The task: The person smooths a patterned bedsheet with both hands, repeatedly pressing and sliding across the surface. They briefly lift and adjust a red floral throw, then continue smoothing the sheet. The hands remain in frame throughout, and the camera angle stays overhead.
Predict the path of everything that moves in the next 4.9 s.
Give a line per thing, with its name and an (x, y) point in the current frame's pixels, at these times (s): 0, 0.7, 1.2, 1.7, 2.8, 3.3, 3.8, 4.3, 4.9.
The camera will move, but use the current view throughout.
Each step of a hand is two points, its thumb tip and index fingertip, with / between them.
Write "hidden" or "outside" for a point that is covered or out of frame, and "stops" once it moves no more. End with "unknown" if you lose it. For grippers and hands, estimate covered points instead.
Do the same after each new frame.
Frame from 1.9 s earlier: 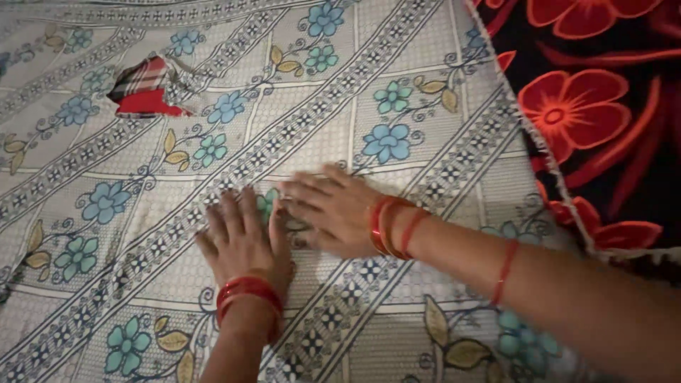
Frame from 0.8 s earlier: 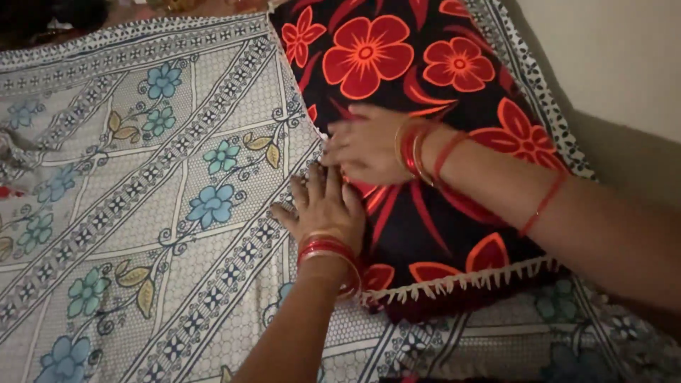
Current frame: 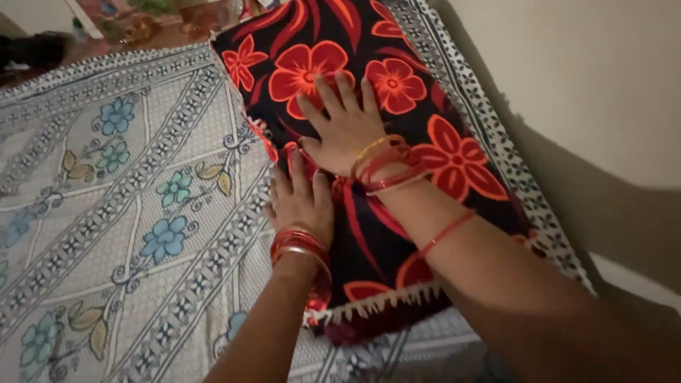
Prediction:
red and black floral throw: (367, 154) outside outside outside outside outside outside hidden hidden
white bedsheet with blue flowers: (138, 218) (121, 305) (180, 334) (159, 338) (176, 315) (190, 302) (170, 298) (176, 322) (186, 348)
left hand: (320, 175)/(289, 151) outside/(205, 351) outside outside outside outside outside outside outside
right hand: (304, 142)/(303, 93) (233, 359)/(237, 300) outside outside (85, 348)/(73, 299) (106, 363)/(114, 291) outside outside outside

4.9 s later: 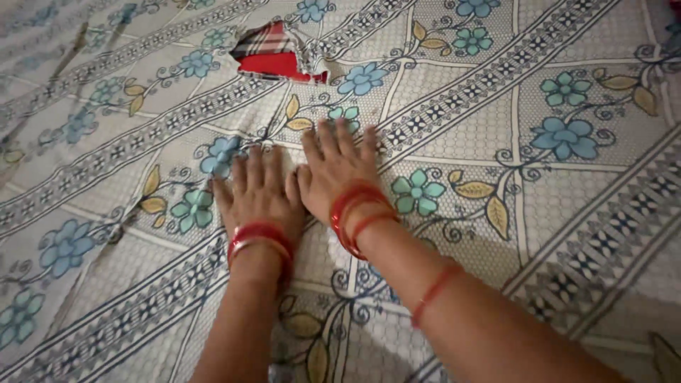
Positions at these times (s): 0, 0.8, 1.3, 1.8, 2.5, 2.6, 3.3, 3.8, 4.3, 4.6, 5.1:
white bedsheet with blue flowers: (340, 191) (353, 205) (342, 211) (334, 203) (323, 167) (320, 166) (304, 147) (311, 137) (336, 143) (336, 141) (320, 163)
left hand: (294, 177)/(276, 148) (244, 223)/(201, 198) (225, 228)/(178, 207) (229, 223)/(167, 206) (240, 155)/(201, 129) (236, 151)/(197, 129) (242, 184)/(204, 152) (221, 196)/(190, 176) (277, 232)/(245, 205) (257, 201)/(227, 176) (245, 190)/(215, 169)
right hand: (305, 169)/(310, 130) (270, 221)/(269, 175) (274, 220)/(260, 180) (279, 231)/(254, 184) (252, 152)/(244, 118) (249, 139)/(254, 102) (249, 171)/(224, 142) (232, 178)/(213, 146) (292, 227)/(270, 190) (270, 194)/(248, 164) (277, 187)/(246, 156)

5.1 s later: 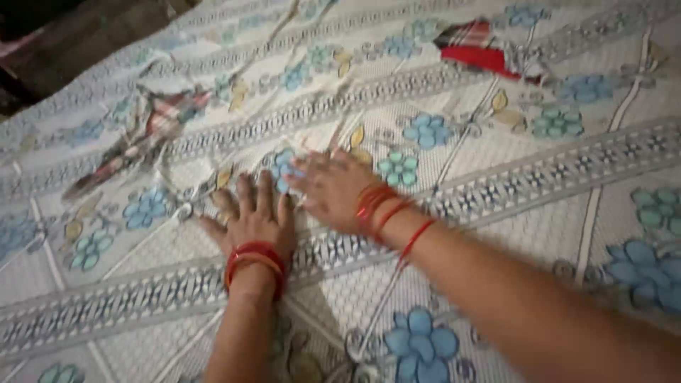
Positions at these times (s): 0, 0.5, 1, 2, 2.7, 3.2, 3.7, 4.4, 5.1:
white bedsheet with blue flowers: (351, 191) (357, 201) (341, 185) (326, 194) (329, 202) (328, 226) (336, 244) (343, 256) (345, 253)
left hand: (280, 202)/(258, 179) (293, 234)/(266, 198) (279, 224)/(235, 203) (249, 185)/(212, 171) (252, 220)/(221, 203) (261, 267)/(230, 237) (257, 240)/(234, 217) (250, 271)/(222, 248) (248, 293)/(207, 278)
right hand: (308, 206)/(287, 173) (321, 244)/(307, 196) (288, 219)/(276, 176) (307, 144)/(317, 117) (276, 240)/(259, 208) (284, 289)/(258, 251) (274, 229)/(274, 195) (292, 257)/(279, 224) (264, 287)/(255, 247)

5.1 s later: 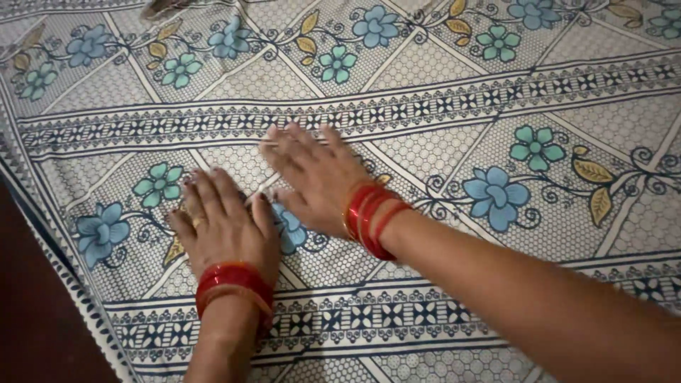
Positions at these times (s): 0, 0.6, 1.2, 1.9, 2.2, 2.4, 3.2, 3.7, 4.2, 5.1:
white bedsheet with blue flowers: (367, 170) (360, 179) (339, 163) (351, 171) (363, 180) (361, 176) (373, 167) (394, 171) (400, 187) (393, 197)
left hand: (252, 193)/(205, 169) (259, 186)/(246, 138) (234, 177)/(198, 143) (243, 214)/(211, 172) (241, 220)/(210, 181) (246, 226)/(216, 193) (261, 153)/(247, 112) (249, 178)/(200, 163) (253, 183)/(208, 173) (329, 171)/(297, 140)
right hand: (272, 191)/(263, 143) (284, 164)/(259, 127) (258, 146)/(252, 96) (252, 203)/(237, 159) (271, 225)/(259, 174) (278, 235)/(259, 187) (271, 147)/(255, 105) (287, 206)/(260, 171) (288, 204)/(261, 173) (350, 193)/(339, 141)

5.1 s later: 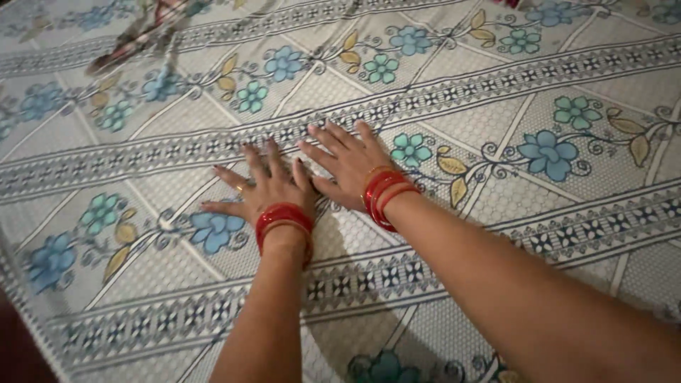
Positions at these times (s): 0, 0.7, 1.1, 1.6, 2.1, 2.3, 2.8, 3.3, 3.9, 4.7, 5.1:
white bedsheet with blue flowers: (351, 181) (350, 169) (356, 170) (371, 168) (379, 155) (381, 147) (377, 155) (374, 151) (362, 139) (355, 133) (350, 124)
left hand: (296, 163)/(269, 141) (341, 154)/(328, 119) (324, 154)/(285, 127) (312, 153)/(279, 127) (287, 125)/(246, 113) (303, 133)/(265, 109) (298, 112)/(258, 97) (297, 105)/(260, 91) (293, 120)/(263, 96) (298, 120)/(268, 97) (295, 133)/(267, 102)
right hand: (315, 180)/(303, 139) (351, 149)/(342, 111) (346, 162)/(354, 125) (335, 169)/(326, 131) (331, 125)/(330, 90) (324, 140)/(306, 108) (314, 116)/(307, 83) (310, 107)/(306, 79) (311, 116)/(293, 90) (306, 112)/(286, 88) (312, 126)/(299, 97)

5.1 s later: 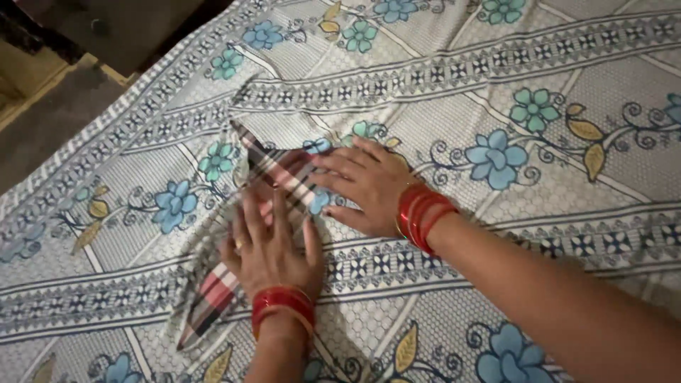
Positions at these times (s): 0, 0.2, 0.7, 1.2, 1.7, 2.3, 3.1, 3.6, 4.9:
white bedsheet with blue flowers: (378, 207) (382, 211) (389, 218) (384, 221) (404, 220) (397, 228) (348, 244) (326, 233) (281, 253)
left hand: (310, 223)/(276, 186) (312, 227)/(263, 192) (338, 224)/(303, 177) (351, 239)/(306, 184) (335, 230)/(293, 187) (304, 180)/(265, 158) (276, 194)/(256, 159) (182, 254)/(153, 227) (124, 311)/(77, 284)
right hand: (330, 213)/(314, 175) (333, 211)/(318, 159) (333, 209)/(314, 157) (325, 214)/(306, 169) (326, 188)/(325, 139) (320, 197)/(296, 160) (284, 184)/(264, 146) (194, 238)/(178, 197) (145, 279)/(109, 250)

